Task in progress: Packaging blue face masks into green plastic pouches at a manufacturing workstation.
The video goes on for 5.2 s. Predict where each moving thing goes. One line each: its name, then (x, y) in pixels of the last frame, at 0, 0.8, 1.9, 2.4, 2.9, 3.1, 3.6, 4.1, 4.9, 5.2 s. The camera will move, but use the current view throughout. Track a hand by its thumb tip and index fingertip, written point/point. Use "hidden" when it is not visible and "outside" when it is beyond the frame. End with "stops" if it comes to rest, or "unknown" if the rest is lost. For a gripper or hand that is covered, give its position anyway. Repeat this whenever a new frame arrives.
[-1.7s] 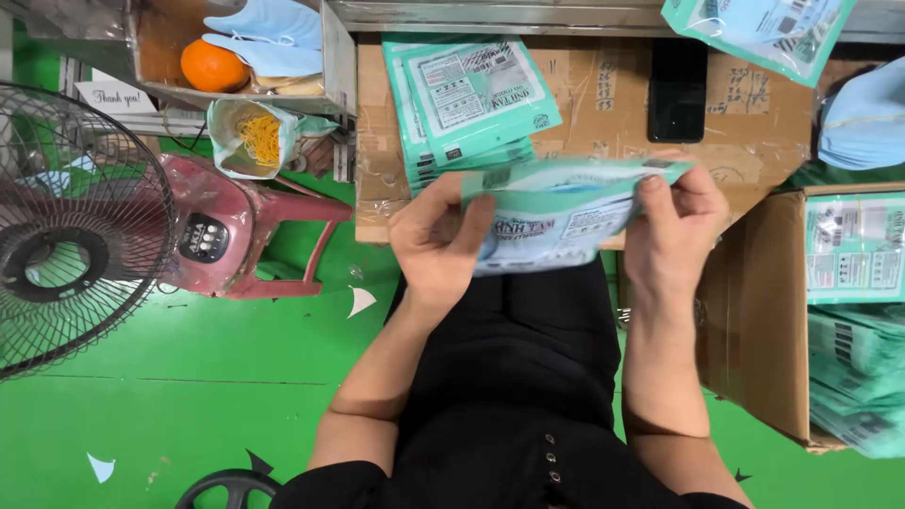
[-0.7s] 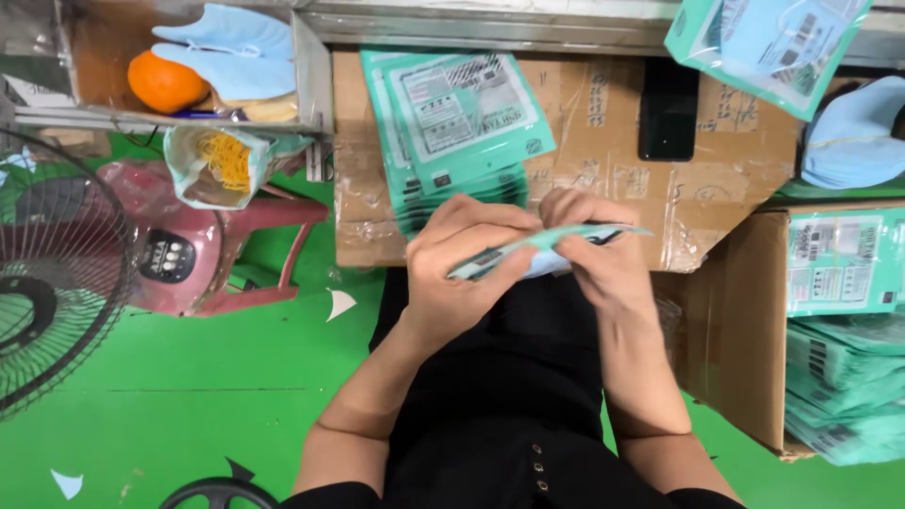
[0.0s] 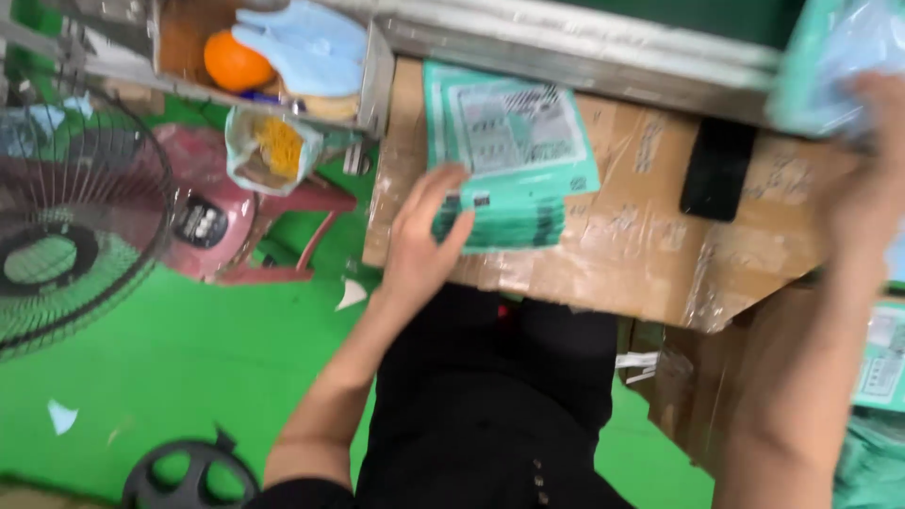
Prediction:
green pouch filled with masks: (846, 64) outside hidden hidden hidden hidden hidden hidden hidden hidden
stack of blue face masks: hidden hidden (748, 225) (668, 228) (676, 224) (669, 202) (563, 157) (595, 182) (609, 107) (580, 151)
green plastic pouch: (516, 134) (516, 134) (516, 134) (516, 134) (516, 134) (516, 134) (517, 85) (589, 52) (623, 81) (649, 130)
left hand: (468, 213)/(461, 171) (483, 108)/(460, 35) (702, 251)/(714, 107) (652, 253)/(652, 158) (643, 245)/(633, 172) (542, 170)/(557, 151) (524, 126)/(534, 122) (569, 194)/(574, 181) (579, 210)/(576, 187) (597, 287)/(605, 273)
right hand: (789, 160)/(812, 111) (628, 152)/(614, 134) (719, 218)/(737, 201) (639, 239)/(734, 189) (680, 240)/(697, 217) (695, 228)/(705, 214) (588, 147)/(611, 120) (605, 171)/(623, 154) (588, 188)/(584, 180) (645, 205)/(666, 185)

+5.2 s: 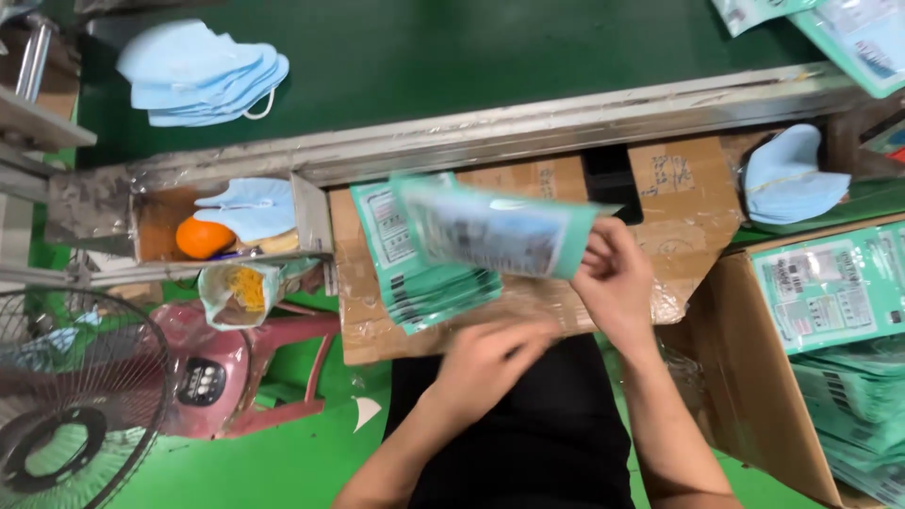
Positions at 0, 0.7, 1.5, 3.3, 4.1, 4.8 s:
stack of blue face masks: (495, 233) (541, 296) (523, 316) hidden hidden hidden
green plastic pouch: (495, 229) (543, 286) (520, 302) hidden hidden hidden
stack of blue face masks: (201, 76) (201, 76) hidden hidden (546, 296) (594, 268)
left hand: (543, 345)/(544, 331) (468, 281)/(463, 267) (494, 296)/(490, 287) unknown
right hand: (564, 260)/(573, 239) (613, 255)/(618, 239) (571, 268)/(569, 266) (712, 355)/(767, 324) (607, 298)/(630, 260) (582, 292)/(632, 230)

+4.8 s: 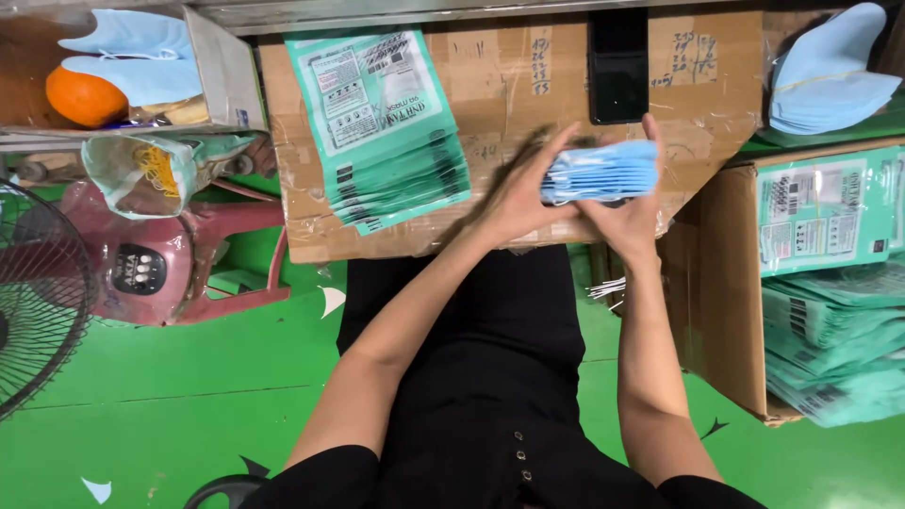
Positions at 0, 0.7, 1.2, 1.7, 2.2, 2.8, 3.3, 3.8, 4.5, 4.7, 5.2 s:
stack of blue face masks: (600, 173) (624, 144) (480, 102) (487, 116) (499, 136) (535, 112) (500, 245) (474, 293) (419, 276) (403, 271) (364, 259)
green plastic pouch: (371, 93) (368, 113) (385, 111) (403, 108) (425, 105) (554, 118) (387, 327) (414, 314) (411, 239) (415, 236) (284, 295)
left hand: (582, 214)/(566, 115) (420, 152)/(418, 142) (446, 91)/(450, 85) (443, 105)/(439, 99) (469, 171)/(458, 153) (555, 277)/(563, 255) (419, 269)/(407, 248) (361, 308)/(358, 289) (451, 180)/(433, 181) (462, 178)/(442, 177) (336, 210)/(332, 198)
right hand: (569, 196)/(642, 123) (652, 148)/(650, 125) (516, 50)/(525, 65) unknown

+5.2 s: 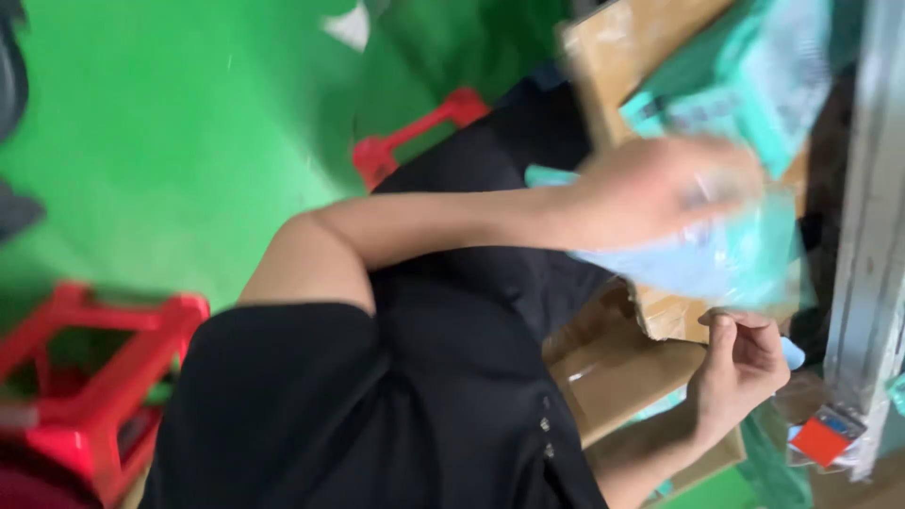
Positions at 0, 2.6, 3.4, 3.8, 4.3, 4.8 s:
stack of blue face masks: outside outside (858, 317) (774, 351) (698, 330) (699, 310)
left hand: (748, 224)/(750, 208) outside unknown

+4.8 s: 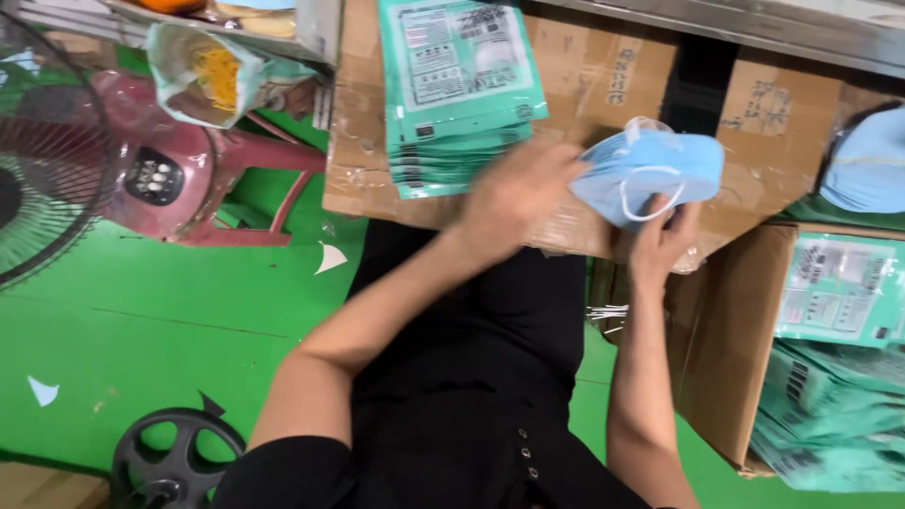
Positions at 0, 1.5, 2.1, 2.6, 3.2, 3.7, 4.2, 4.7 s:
stack of blue face masks: (651, 173) (586, 137) (570, 72) (587, 202) (574, 236) hidden hidden hidden
green plastic pouch: (461, 64) (544, 73) (580, 73) (606, 198) (591, 226) outside hidden hidden
left hand: (558, 191)/(579, 152) (547, 160)/(531, 136) (581, 259)/(586, 248) (524, 184)/(531, 164) (542, 193)/(542, 176) (474, 47)/outside (385, 112)/(379, 85) (388, 99)/(379, 78)
right hand: (665, 192)/(677, 174) (594, 125)/(670, 88) (597, 160)/(606, 143) (674, 178)/(730, 155) (630, 194)/(638, 195) (882, 34)/outside (547, 81)/(547, 47) (576, 95)/(564, 90)

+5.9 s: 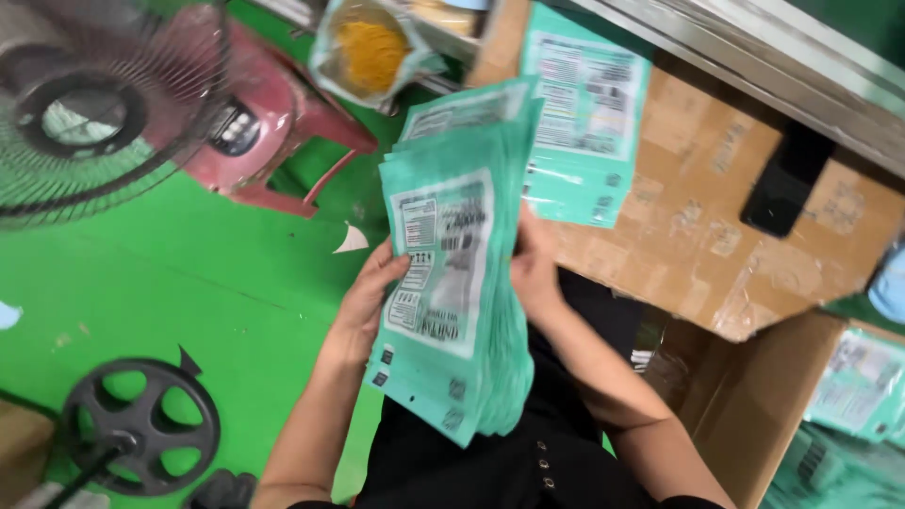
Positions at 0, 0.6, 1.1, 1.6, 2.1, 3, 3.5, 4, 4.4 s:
stack of empty green pouches: (455, 269) (336, 313) (484, 205) (588, 127) (607, 110) (628, 111) (652, 93) stops
left hand: (407, 257)/(419, 222) (311, 325)/(308, 280) (445, 198)/(454, 163) (523, 100)/(526, 81) (525, 93)/(504, 78) (530, 92)/(519, 69) unknown
right hand: (490, 231)/(489, 209) (334, 93)/(321, 83) (658, 143)/(647, 138) (696, 204)/(693, 191) (662, 155)/(664, 124) (674, 128)/(651, 102) (663, 150)/(649, 125) (724, 156)/(740, 143) (746, 220)/(818, 200)

